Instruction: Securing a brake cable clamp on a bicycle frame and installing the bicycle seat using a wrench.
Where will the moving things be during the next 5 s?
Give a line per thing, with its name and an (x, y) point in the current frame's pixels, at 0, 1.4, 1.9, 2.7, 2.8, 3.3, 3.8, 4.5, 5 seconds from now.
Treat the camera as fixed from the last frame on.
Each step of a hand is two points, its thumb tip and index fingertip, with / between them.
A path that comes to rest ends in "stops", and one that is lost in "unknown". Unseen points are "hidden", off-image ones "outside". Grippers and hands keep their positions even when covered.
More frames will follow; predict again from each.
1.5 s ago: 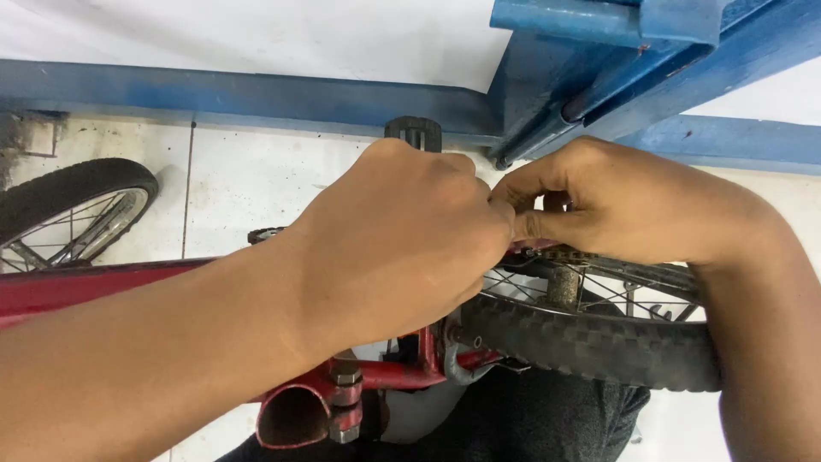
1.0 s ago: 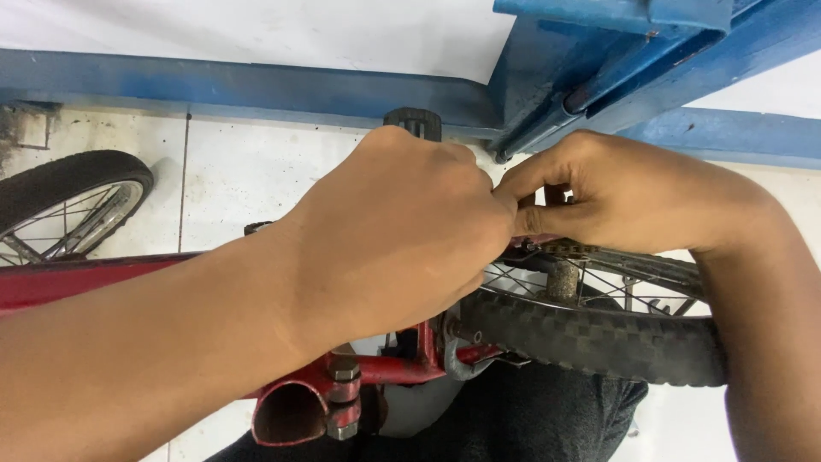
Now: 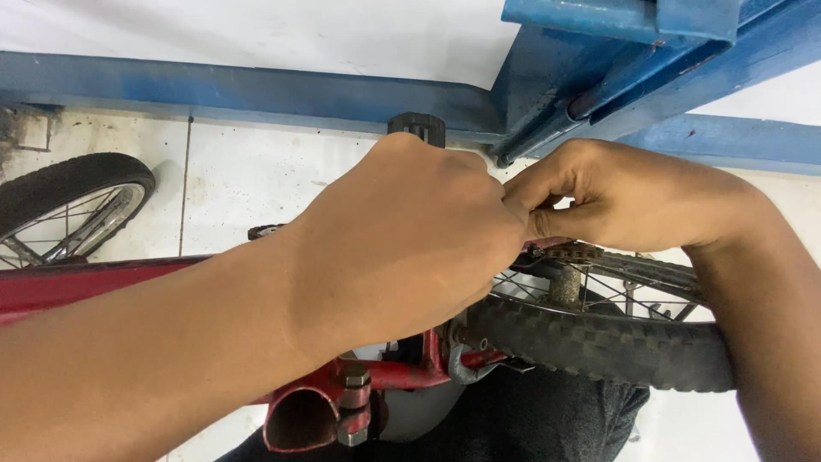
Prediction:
left hand: (480, 250)/(473, 241) (489, 251)/(478, 241) (478, 261)/(488, 224) (496, 253)/(481, 249) (484, 252)/(479, 246) (490, 250)/(482, 248) (486, 244)/(481, 252) (485, 257)/(487, 250) (476, 253)/(483, 250)
right hand: (537, 239)/(507, 249) (526, 242)/(527, 252) (526, 257)/(507, 242) (521, 260)/(517, 247) (527, 256)/(520, 250) (529, 260)/(521, 249) (534, 254)/(534, 246) (528, 251)/(516, 246) (524, 250)/(519, 242)

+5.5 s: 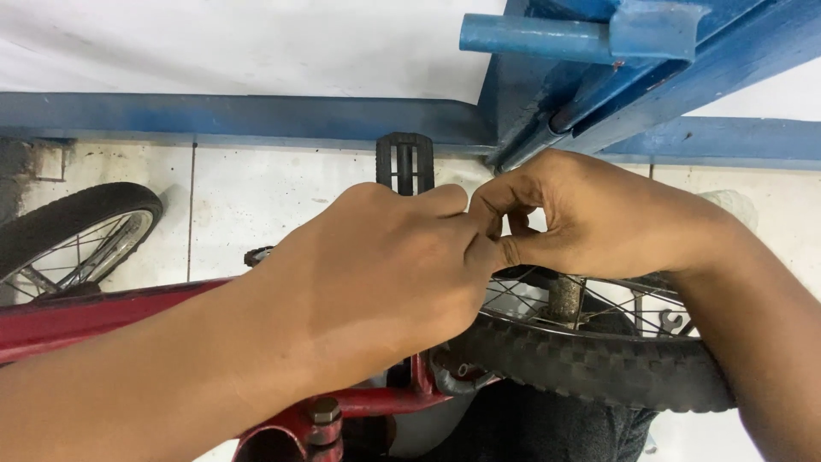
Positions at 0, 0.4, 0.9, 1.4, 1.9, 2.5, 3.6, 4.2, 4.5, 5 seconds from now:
left hand: (446, 278)/(451, 274) (436, 268)/(446, 257) (450, 276)/(451, 270) (451, 278)/(436, 261) (447, 267)/(445, 260) (445, 289)/(435, 267) (443, 274)/(438, 266) (449, 276)/(438, 264) (434, 269)/(436, 263) (454, 268)/(431, 268)
right hand: (505, 265)/(491, 257) (502, 266)/(497, 261) (508, 263)/(494, 254) (494, 269)/(493, 254) (506, 248)/(481, 240) (514, 250)/(471, 240) (488, 257)/(485, 263) (503, 257)/(496, 246) (502, 265)/(498, 251) (510, 269)/(487, 258)

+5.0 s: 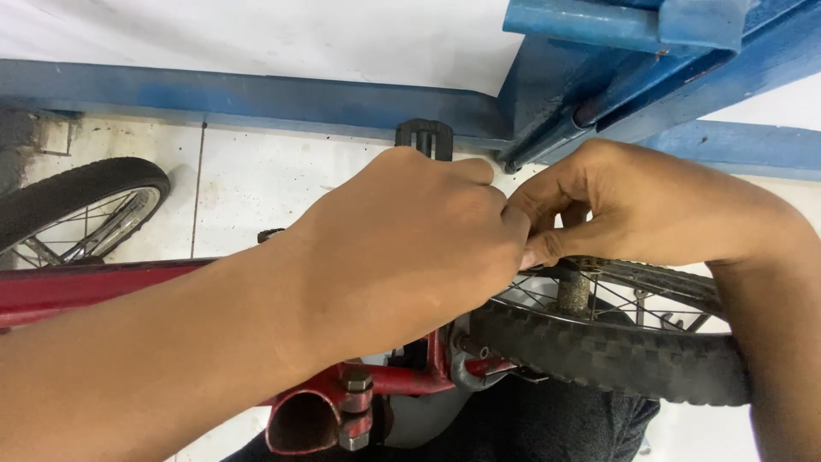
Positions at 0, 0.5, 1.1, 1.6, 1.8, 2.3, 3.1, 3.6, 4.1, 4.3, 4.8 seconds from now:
dark gray brake caliper with cable clamp: (460, 349) (461, 358) (461, 353) (460, 344) (460, 348) (459, 348) (460, 344) (471, 325) (467, 316) (470, 318) (481, 322)
left hand: (487, 257)/(464, 256) (467, 261)/(451, 276) (473, 252)/(461, 255) (475, 266)/(469, 244) (481, 256)/(464, 256) (473, 260)/(473, 247) (473, 279)/(468, 259) (487, 287)/(484, 260) (458, 299)/(435, 274) (465, 290)/(428, 290) (495, 284)/(455, 287)
right hand: (536, 263)/(512, 250) (537, 247)/(494, 222) (537, 256)/(502, 233) (523, 259)/(501, 237) (530, 254)/(501, 237) (529, 258)/(499, 238) (517, 262)/(501, 239) (524, 260)/(523, 257) (517, 268)/(503, 254) (520, 271)/(507, 257) (527, 272)/(512, 257)

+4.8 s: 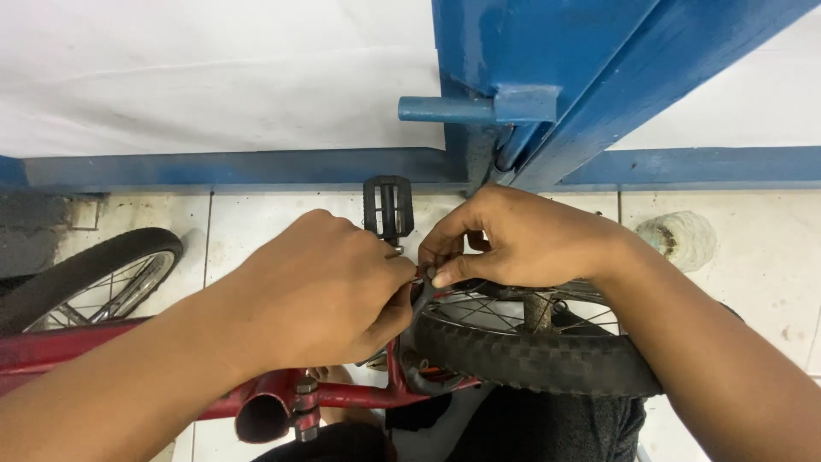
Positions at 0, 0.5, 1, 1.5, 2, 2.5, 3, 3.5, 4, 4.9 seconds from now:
dark gray brake caliper with cable clamp: (409, 331) (402, 321) (402, 323) (409, 319) (409, 317) (395, 316) (401, 314) (397, 315) (402, 310) (381, 312)
black brake cable: hidden (285, 319) (331, 298) (342, 288) (342, 287) (289, 302) stops
left hand: (399, 298)/(369, 303) (288, 240)/(340, 225) (307, 301)/(290, 335) (313, 293)/(296, 327) (309, 293)/(304, 335) (387, 241)/(365, 245) (377, 208)/(355, 220) (373, 213)/(343, 218) (357, 196)/(334, 198) (235, 329)/(223, 349)
right hand: (441, 286)/(435, 275) (438, 276)/(432, 264) (436, 275)/(431, 261) (441, 274)/(434, 261) (444, 275)/(433, 258) (437, 271)/(429, 255) (439, 281)/(435, 256) (433, 270)/(431, 262) (441, 274)/(444, 256) (404, 321)/(406, 304)

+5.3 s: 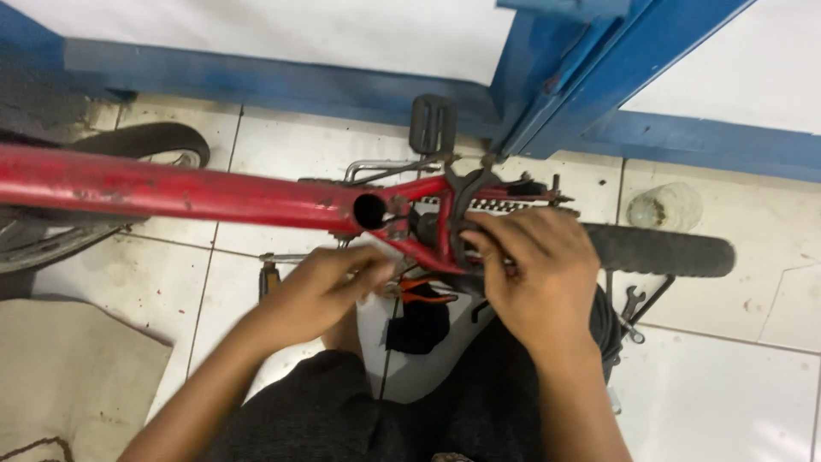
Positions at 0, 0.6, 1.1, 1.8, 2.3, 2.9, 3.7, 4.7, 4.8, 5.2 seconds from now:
black bicycle saddle with seat post: (464, 282) (464, 282) (464, 282) (464, 282) (464, 282) (464, 282) (464, 282) (422, 265) stops
dark gray brake caliper with cable clamp: (457, 212) (461, 211) (447, 214) (467, 209) (456, 216) (457, 233) stops
left hand: (386, 272)/(395, 281) (416, 239)/(430, 248) (436, 236)/(427, 222) (423, 216)/(442, 204) (421, 219)/(434, 229) (416, 268)/(425, 249) (393, 305)/(394, 295) (368, 285)/(372, 264) (363, 279)/(363, 263) (369, 283)/(364, 261)
right hand: (472, 232)/(477, 216) (473, 239)/(477, 223) (456, 238)/(465, 219) (475, 242)/(480, 215) (470, 240)/(477, 218) (464, 267)/(480, 229) (433, 302)/(442, 287) (409, 287)/(408, 276) (414, 286)/(424, 264) (430, 286)/(436, 250)

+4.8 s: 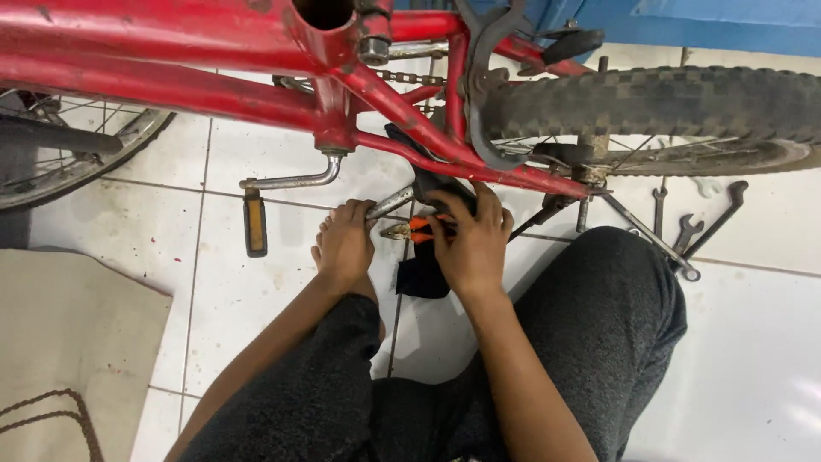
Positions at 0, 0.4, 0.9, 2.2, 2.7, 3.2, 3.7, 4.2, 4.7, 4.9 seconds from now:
black bicycle saddle with seat post: (437, 185) (436, 188) (433, 187) (392, 233) (401, 247) (407, 289) (336, 313) hidden hidden hidden
left hand: (371, 221)/(372, 204) (378, 227)/(372, 203) (378, 229)/(375, 207) (328, 197)/(351, 200) (329, 230)/(362, 210) (379, 354)/(362, 238) (374, 365)/(313, 189) (339, 310)/(252, 45) unknown
right hand: (430, 219)/(442, 190) (448, 221)/(456, 175) (466, 220)/(451, 180) (438, 240)/(449, 186) (452, 240)/(467, 205) (477, 265)/(489, 235) (476, 274)/(539, 179) (630, 205)/outside (435, 72)/outside (429, 76)/outside

